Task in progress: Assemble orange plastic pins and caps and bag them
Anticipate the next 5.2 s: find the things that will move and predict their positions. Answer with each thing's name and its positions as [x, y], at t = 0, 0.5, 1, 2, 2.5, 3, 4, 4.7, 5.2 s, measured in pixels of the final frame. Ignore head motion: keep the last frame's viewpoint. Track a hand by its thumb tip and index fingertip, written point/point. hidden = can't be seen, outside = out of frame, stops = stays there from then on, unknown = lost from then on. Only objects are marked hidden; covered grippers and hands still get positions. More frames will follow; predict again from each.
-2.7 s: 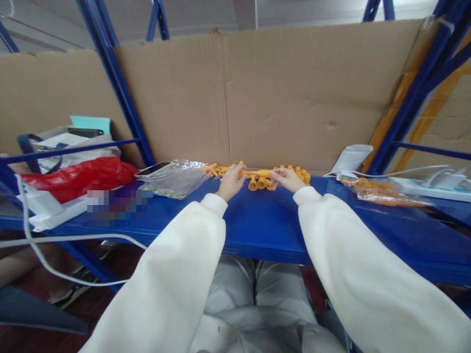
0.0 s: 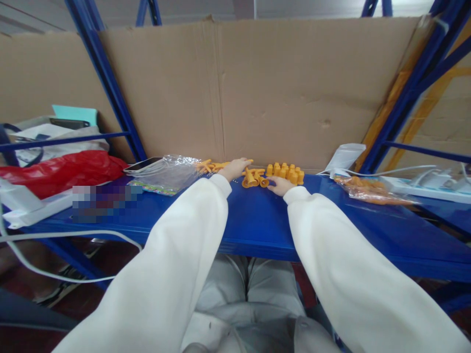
left hand: [240, 169]/[249, 168] [250, 171]/[259, 162] [256, 176]/[256, 179] [248, 182]/[251, 181] [238, 174]/[241, 170] [225, 185]/[231, 184] [230, 181]/[234, 180] [233, 171]/[236, 170] [231, 178]/[234, 171]
right hand: [263, 187]/[260, 180] [263, 187]/[260, 176] [264, 187]/[263, 178] [270, 185]/[266, 184] [281, 175]/[275, 172] [280, 182]/[276, 174] [285, 177]/[281, 170] [279, 175]/[278, 168] [276, 185]/[277, 176]

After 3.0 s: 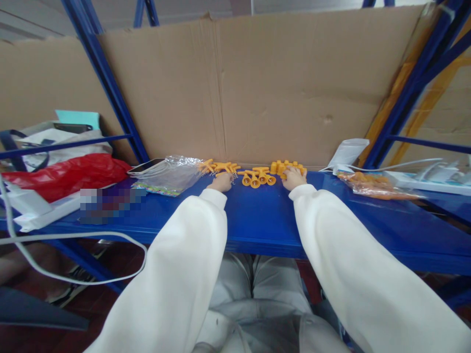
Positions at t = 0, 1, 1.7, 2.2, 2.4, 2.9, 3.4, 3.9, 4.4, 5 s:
orange plastic cap: hidden [283, 173] [281, 169] [282, 175] [282, 175] [282, 172] [276, 168] [274, 169] [273, 171] [269, 172]
left hand: [228, 184]/[234, 182] [233, 180]/[237, 179] [236, 170]/[239, 169] [234, 177]/[236, 170] [234, 178]/[237, 175] [234, 174]/[234, 174] [236, 166]/[236, 163] [237, 170]/[236, 169] [238, 170]/[238, 170] [241, 176]/[239, 171]
right hand: [283, 179]/[279, 172] [288, 175]/[284, 167] [282, 173]/[281, 166] [279, 182]/[280, 174] [279, 183]/[280, 174] [280, 179]/[280, 173] [278, 174]/[275, 168] [274, 174]/[271, 169] [272, 175]/[268, 170] [270, 177]/[266, 170]

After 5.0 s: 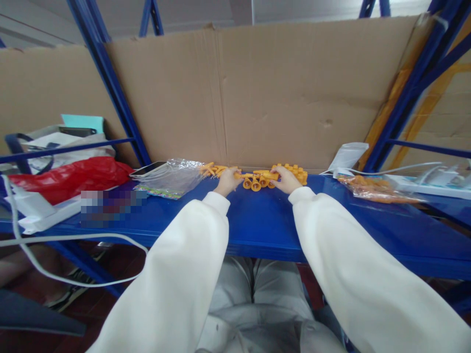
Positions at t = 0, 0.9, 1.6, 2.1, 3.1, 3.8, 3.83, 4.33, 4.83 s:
left hand: [242, 179]/[241, 175] [250, 177]/[249, 170] [245, 175]/[247, 166] [245, 176]/[249, 170] [244, 175]/[248, 169] [244, 176]/[248, 171] stops
right hand: [271, 181]/[267, 173] [267, 175]/[261, 168] [268, 171]/[269, 164] [269, 163]/[271, 176] [264, 169]/[265, 165] [265, 167]/[274, 181] [265, 167]/[274, 181] [268, 164]/[276, 181] [263, 169]/[268, 167]

